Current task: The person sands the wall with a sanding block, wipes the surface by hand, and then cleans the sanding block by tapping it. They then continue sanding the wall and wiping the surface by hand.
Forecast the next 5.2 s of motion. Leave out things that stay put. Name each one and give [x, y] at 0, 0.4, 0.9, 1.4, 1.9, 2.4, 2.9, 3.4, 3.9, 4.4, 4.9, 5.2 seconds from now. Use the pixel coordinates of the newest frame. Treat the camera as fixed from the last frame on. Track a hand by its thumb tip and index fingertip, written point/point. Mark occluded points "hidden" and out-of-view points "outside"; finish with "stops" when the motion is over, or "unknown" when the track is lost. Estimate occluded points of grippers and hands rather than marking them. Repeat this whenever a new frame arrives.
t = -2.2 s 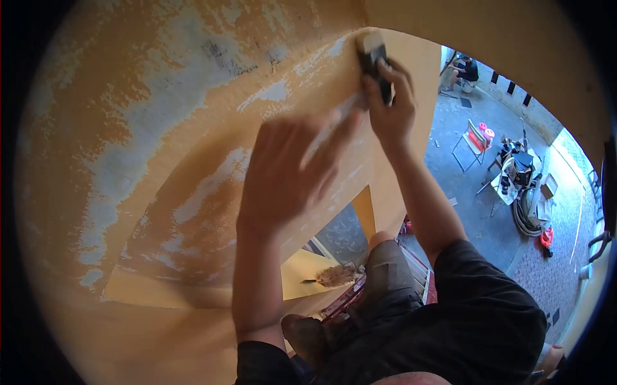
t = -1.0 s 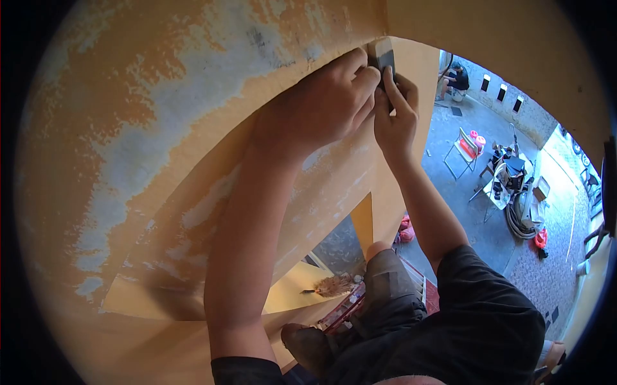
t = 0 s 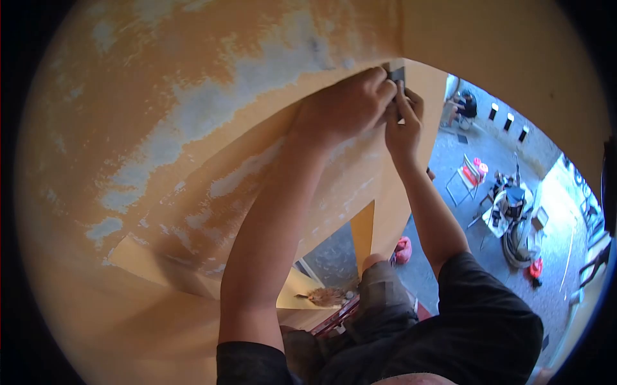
wooden sanding block with dark sandpaper: [397, 82] [392, 97] [395, 81] [395, 102] [395, 89] [409, 165] [359, 247] [362, 260] [367, 278] [362, 252] [356, 253] [365, 242]
left hand: [377, 104]/[381, 90] [358, 143]/[360, 114] [348, 128]/[341, 95] [341, 130]/[342, 99] [347, 132]/[344, 99] [358, 181]/[357, 152] [357, 239]/[350, 230] [352, 254]/[354, 243] [352, 270]/[357, 257] [352, 248]/[343, 223] [357, 254]/[342, 227] [364, 243]/[352, 223]
right hand: [387, 103]/[394, 84] [386, 114]/[393, 96] [388, 101]/[397, 83] [387, 116]/[394, 99] [387, 111]/[395, 93] [405, 181]/[413, 164] [358, 261]/[362, 240] [376, 255]/[364, 261] [385, 283]/[368, 273] [367, 262]/[363, 249] [363, 267]/[361, 251] [369, 257]/[369, 240]

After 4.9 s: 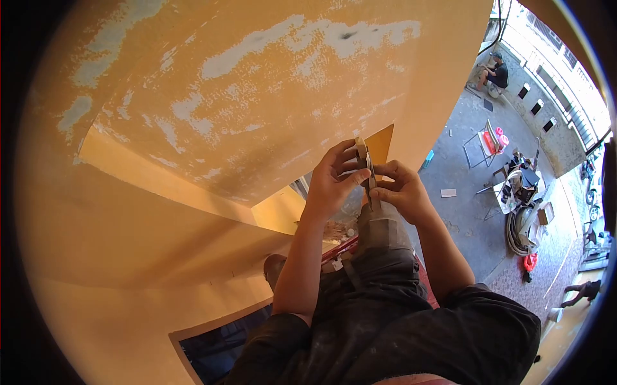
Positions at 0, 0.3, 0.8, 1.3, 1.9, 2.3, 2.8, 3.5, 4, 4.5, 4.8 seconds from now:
wooden sanding block with dark sandpaper: [367, 173] [379, 163] [437, 23] [430, 35] [431, 27] [436, 5] [429, 25] [435, 5] [431, 13] [433, 13] [433, 6]
left hand: [368, 172]/[355, 140] [378, 162]/[367, 138] [365, 41]/[365, 20] [344, 97]/[327, 62] [342, 116]/[331, 85] [309, 124]/[275, 94] [307, 130]/[275, 95] unknown
right hand: [373, 191]/[373, 172] [382, 181]/[383, 163] [431, 41]/[443, 28] [422, 50]/[433, 38] [424, 39]/[435, 26] [427, 19]/[439, 7] [422, 39]/[432, 28] [427, 21]/[437, 11] [422, 28]/[433, 18] [422, 28]/[434, 19] [424, 20]/[437, 12]

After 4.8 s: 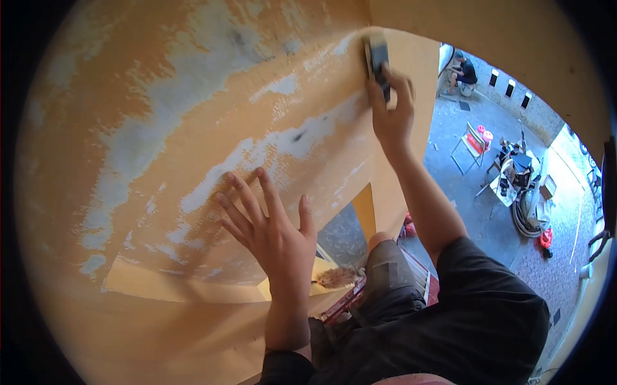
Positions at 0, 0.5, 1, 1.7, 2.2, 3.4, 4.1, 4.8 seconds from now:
wooden sanding block with dark sandpaper: [378, 64] [379, 54] [380, 73] [380, 54] [380, 69] [381, 59] [382, 64] [405, 188]
right hand: [372, 84]/[383, 69] [370, 69]/[382, 54] [374, 89]/[382, 75] [372, 70]/[381, 55] [374, 89]/[382, 74] [375, 78]/[385, 62] [376, 85]/[385, 72] [403, 199]/[409, 187]

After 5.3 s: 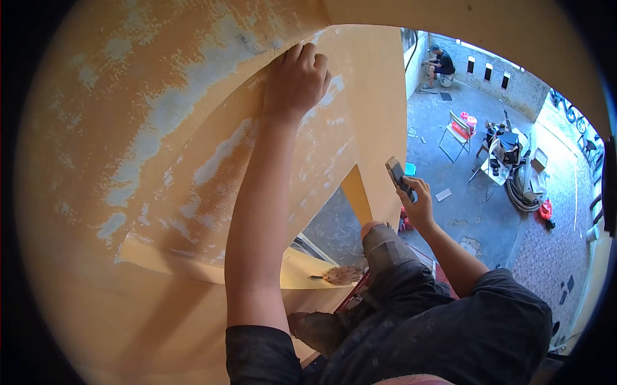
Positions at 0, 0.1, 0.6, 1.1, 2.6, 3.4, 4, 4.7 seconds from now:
wooden sanding block with dark sandpaper: [400, 179] [399, 180] [372, 96] [347, 60] [343, 45] [347, 45] [347, 41] [343, 50]
left hand: [321, 63]/[315, 66] [322, 65]/[315, 67] [321, 67]/[315, 68] [317, 64]/[312, 65] [321, 68]/[315, 65] [326, 72]/[325, 57] [324, 69]/[323, 48] [329, 66]/[320, 56]
right hand: [400, 193]/[404, 180] [399, 193]/[404, 180] [372, 115]/[377, 101] [346, 76]/[352, 63] [339, 62]/[346, 50] [342, 58]/[350, 48] [343, 61]/[349, 50] [338, 71]/[347, 58]

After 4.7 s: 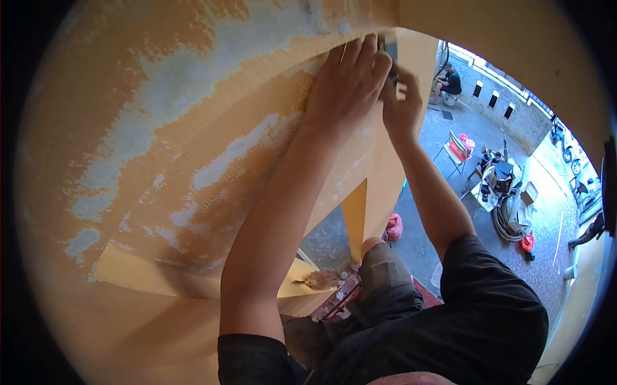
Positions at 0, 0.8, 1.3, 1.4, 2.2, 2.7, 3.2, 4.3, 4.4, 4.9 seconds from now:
wooden sanding block with dark sandpaper: [389, 56] [388, 57] [394, 50] [392, 66] [393, 50] [390, 65] [385, 68] [376, 66] [375, 82] [375, 66]
left hand: [378, 72]/[373, 57] [375, 76]/[372, 64] [377, 75]/[370, 65] [381, 76]/[372, 62] [380, 77]/[375, 66] [378, 74]/[372, 63] [345, 145]/[363, 137] [306, 184]/[303, 130] [303, 183]/[300, 128] [300, 189]/[299, 136]
right hand: [379, 78]/[391, 65] [378, 77]/[390, 65] [383, 74]/[393, 62] [386, 92]/[393, 78] [386, 70]/[396, 60] [382, 89]/[390, 77] [381, 87]/[389, 74] [370, 86]/[379, 72] [368, 100]/[377, 85] [369, 89]/[378, 74]

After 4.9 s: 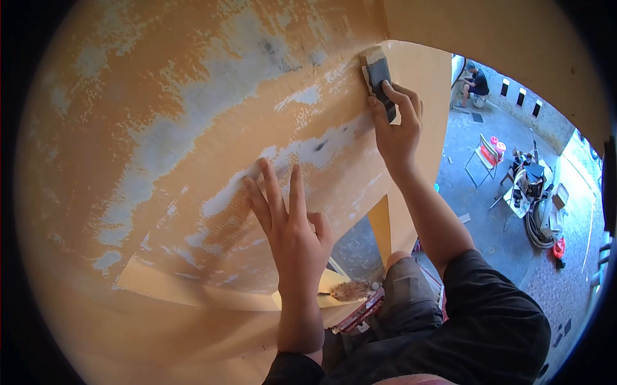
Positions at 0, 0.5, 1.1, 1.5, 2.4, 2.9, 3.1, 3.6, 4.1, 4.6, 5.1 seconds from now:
wooden sanding block with dark sandpaper: [378, 82] [379, 111] [390, 89] [390, 76] [389, 71] [390, 89] [392, 91] [434, 137] [439, 212] [443, 242] [444, 253]
left hand: [304, 215]/[298, 165] [301, 221]/[296, 170] [305, 221]/[299, 171] [308, 220]/[304, 169] [351, 206]/[350, 154] [342, 169]/[356, 134] [341, 163]/[356, 130] [344, 280]/[355, 267] [337, 311]/[342, 300] [330, 327]/[333, 317] [337, 313]/[344, 301]
right hand: [374, 107]/[382, 91] [375, 125]/[382, 110] [383, 104]/[393, 91] [384, 94]/[394, 82] [382, 87]/[392, 72] [385, 106]/[392, 93] [387, 105]/[395, 91] [430, 152]/[437, 139] [437, 222]/[442, 213] [442, 251]/[446, 245] [442, 261]/[447, 256]

